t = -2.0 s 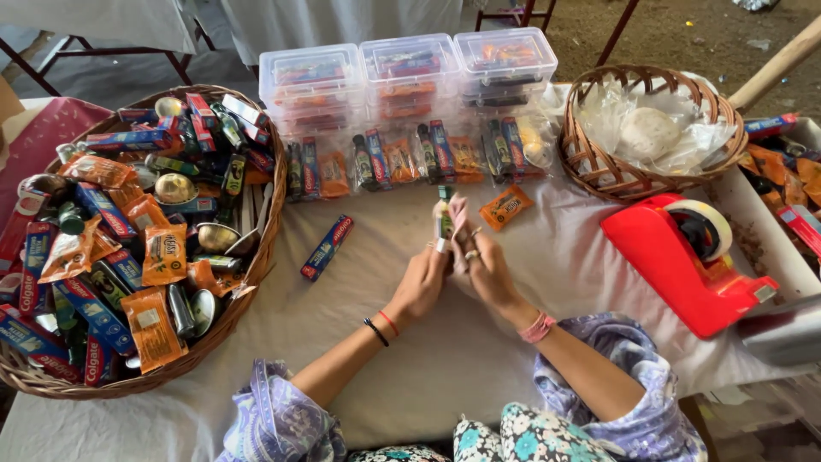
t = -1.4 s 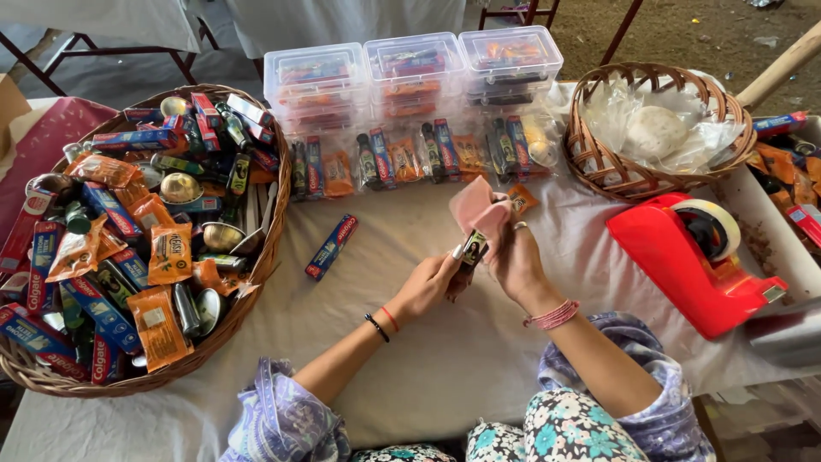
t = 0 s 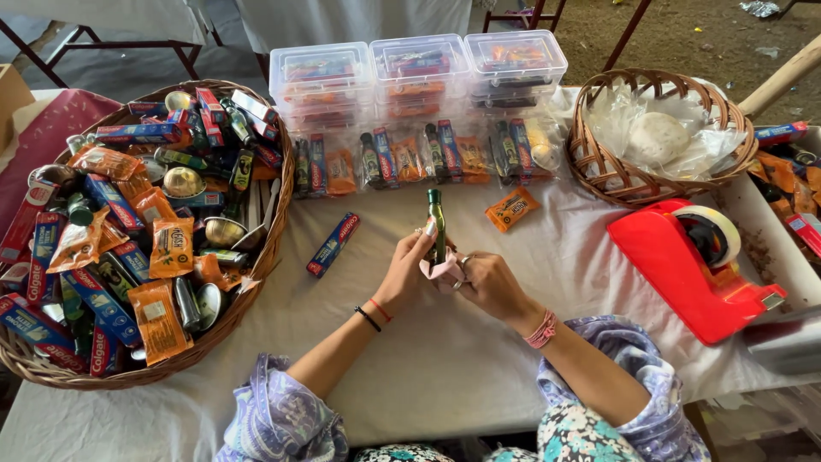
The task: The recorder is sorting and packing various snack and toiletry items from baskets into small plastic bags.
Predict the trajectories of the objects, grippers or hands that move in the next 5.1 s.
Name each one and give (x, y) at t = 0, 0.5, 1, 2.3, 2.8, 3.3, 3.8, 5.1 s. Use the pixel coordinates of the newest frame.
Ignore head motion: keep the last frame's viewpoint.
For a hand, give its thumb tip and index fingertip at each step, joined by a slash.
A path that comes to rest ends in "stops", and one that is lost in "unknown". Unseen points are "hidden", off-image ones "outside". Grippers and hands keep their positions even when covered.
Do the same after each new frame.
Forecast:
small dark green bottle: (437, 225) (432, 227) (475, 244) (454, 224) (437, 223) (442, 225) (446, 255) (482, 211)
pink cloth: (444, 271) (475, 230) (496, 225) (474, 242) (454, 258) (485, 221) (475, 234) (489, 227)
left hand: (432, 232)/(450, 245) (442, 236)/(439, 229) (475, 261)/(470, 232) (425, 228)/(433, 223) (424, 226)/(435, 212) (423, 229)/(431, 212) (432, 230)/(455, 238) (362, 223)/(346, 196)
right hand: (447, 282)/(450, 271) (499, 219)/(475, 204) (508, 212)/(481, 216) (468, 241)/(455, 246) (456, 264)/(445, 265) (505, 214)/(489, 221) (472, 239)/(467, 213) (494, 227)/(487, 199)

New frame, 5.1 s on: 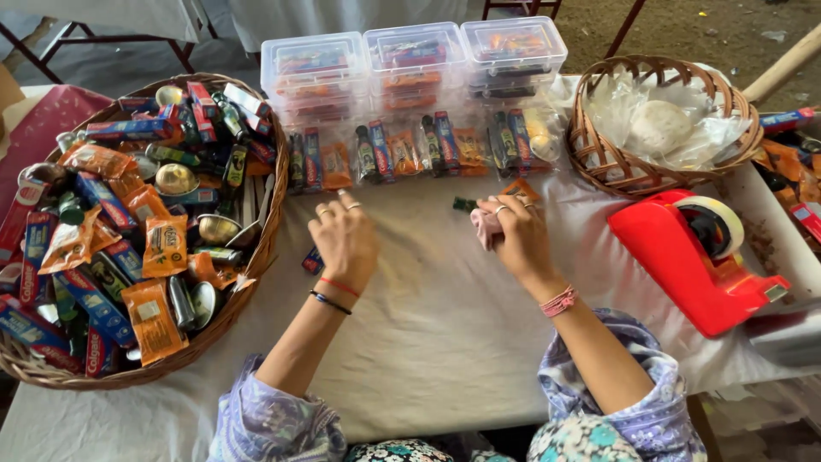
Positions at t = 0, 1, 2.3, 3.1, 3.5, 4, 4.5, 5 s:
small dark green bottle: (477, 209) hidden (507, 225) stops
pink cloth: (485, 226) (468, 220) (436, 219) (477, 195) (471, 197) (470, 203) (466, 204) (463, 199)
blue and red toothpaste box: (318, 254) (441, 233) (455, 219) (446, 227) stops
left hand: (357, 221)/(340, 193) (439, 245)/(432, 215) (432, 252)/(407, 193) (427, 245)/(427, 203) (429, 243)/(426, 213) (440, 239)/(426, 204) (438, 243)/(413, 196) (434, 240)/(415, 198)
right hand: (489, 225)/(482, 197) (468, 233)/(466, 211) (446, 262)/(426, 237) (490, 228)/(471, 204) (485, 230)/(467, 208) stops

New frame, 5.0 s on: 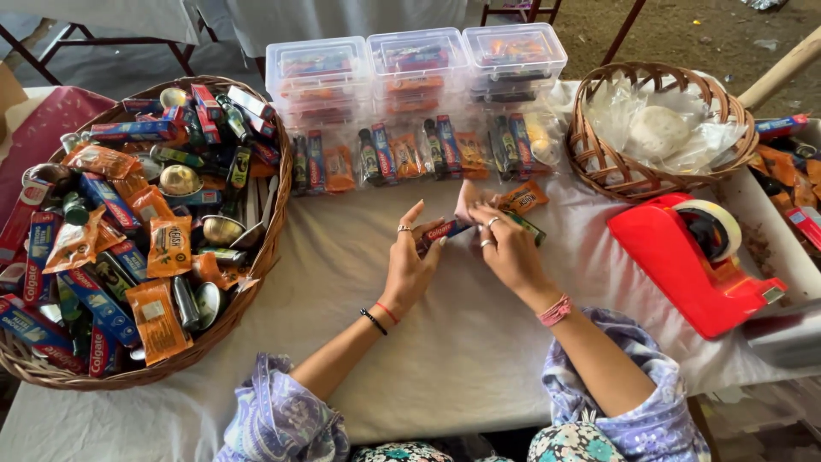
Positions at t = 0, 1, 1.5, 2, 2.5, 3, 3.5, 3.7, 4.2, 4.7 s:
pink cloth: (467, 201) (476, 209) (471, 240) (482, 215) (444, 205) (439, 213) (439, 213) (447, 208) (463, 205) (465, 201)
blue and red toothpaste box: (445, 231) (444, 221) (425, 219) (455, 237) (431, 253) (428, 248) (425, 247) (429, 244) (437, 231) (446, 243)
left hand: (439, 243)/(419, 201) (436, 235)/(417, 203) (432, 230)/(424, 204) (455, 245)/(456, 216) (429, 230)/(445, 236) (420, 225)/(439, 221) (419, 223)/(442, 218) (426, 226)/(441, 219) (427, 225)/(441, 211) (448, 242)/(462, 234)
right hand: (486, 227)/(473, 208) (479, 225)/(476, 203) (470, 229)/(472, 227) (479, 226)/(483, 214) (452, 248)/(436, 218) (457, 251)/(438, 219) (460, 256)/(445, 225) (465, 250)/(451, 217) (470, 243)/(458, 203) (481, 228)/(470, 197)

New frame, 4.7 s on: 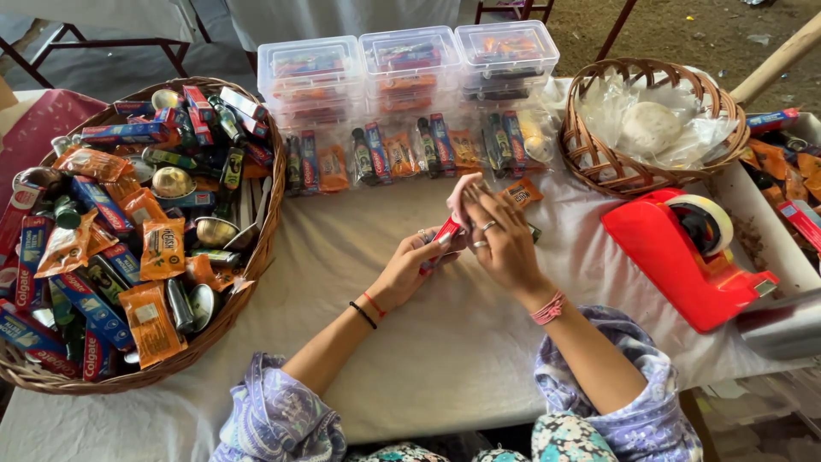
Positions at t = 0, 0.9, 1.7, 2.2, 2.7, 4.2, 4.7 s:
pink cloth: (462, 199) (474, 217) (542, 197) stops
blue and red toothpaste box: (443, 240) (436, 225) hidden hidden (409, 223) stops
left hand: (444, 240)/(459, 231) (459, 251)/(435, 203) (465, 253)/(422, 207) stops
right hand: (477, 225)/(466, 195) (482, 217)/(478, 185) (640, 140)/(626, 118) (592, 133)/(603, 141) (591, 138)/(608, 145) (597, 123)/(607, 133) (720, 87)/(714, 82)

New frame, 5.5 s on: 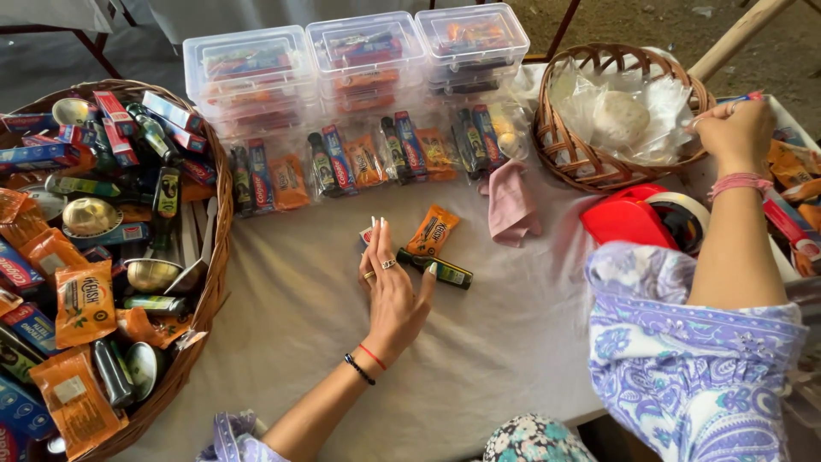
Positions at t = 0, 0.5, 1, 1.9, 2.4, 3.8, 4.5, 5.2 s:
small dark green bottle: (437, 268) (437, 268) (437, 268) (410, 270) (447, 265) (436, 231) (418, 241) (386, 276)
small clear plastic bag: (665, 118) (685, 101) (456, 215) (354, 191) (402, 256) (439, 251) (433, 248) (420, 253)
left hand: (430, 272)/(382, 225) (433, 276)/(382, 228) (414, 250)/(370, 198) (310, 211)/(324, 191) (375, 233)/(396, 234) (423, 261)/(437, 259) (412, 262)/(427, 263) (395, 252)/(416, 256)
right hand: (705, 125)/(702, 124) (733, 92)/(734, 85) (500, 176)/(506, 175) (395, 272)/(399, 250) (430, 262)/(421, 227) (457, 213)/(457, 184) (447, 211)/(443, 202) (440, 214)/(430, 218)

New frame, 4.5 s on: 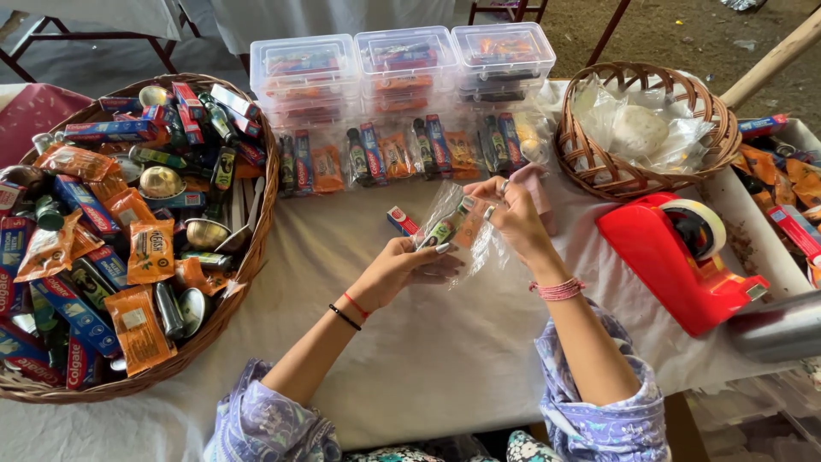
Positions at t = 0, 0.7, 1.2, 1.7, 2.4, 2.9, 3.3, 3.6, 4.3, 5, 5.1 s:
small dark green bottle: (445, 227) (413, 255) (367, 218) (414, 258) stops
blue and red toothpaste box: (407, 226) (407, 226) (425, 233) (508, 171) (506, 186) (468, 218) (434, 257) (434, 254) (439, 258) stops
orange soap packet: (468, 227) (468, 227) (468, 227) (468, 227) (468, 227) (468, 227) (468, 227) (468, 227) (520, 168) (481, 216) (486, 219)
small clear plastic bag: (459, 235) (447, 237) (391, 191) (449, 240) stops
left hand: (438, 245)/(452, 249) (423, 234)/(442, 241) (373, 197)/(382, 188) (431, 246)/(445, 232) (430, 242)/(445, 230) (436, 248)/(446, 244) (429, 243)/(440, 234) (428, 241)/(438, 231) (434, 245)/(446, 234) stops
right hand: (475, 201)/(471, 194) (468, 203)/(458, 207) (436, 249)/(441, 233) (515, 175)/(522, 165) (511, 180)/(510, 156) (468, 202)/(474, 180) (486, 179)/(460, 185) (476, 213)/(491, 198) (527, 166)/(543, 155) (490, 191)/(484, 188) (491, 190)/(488, 189)

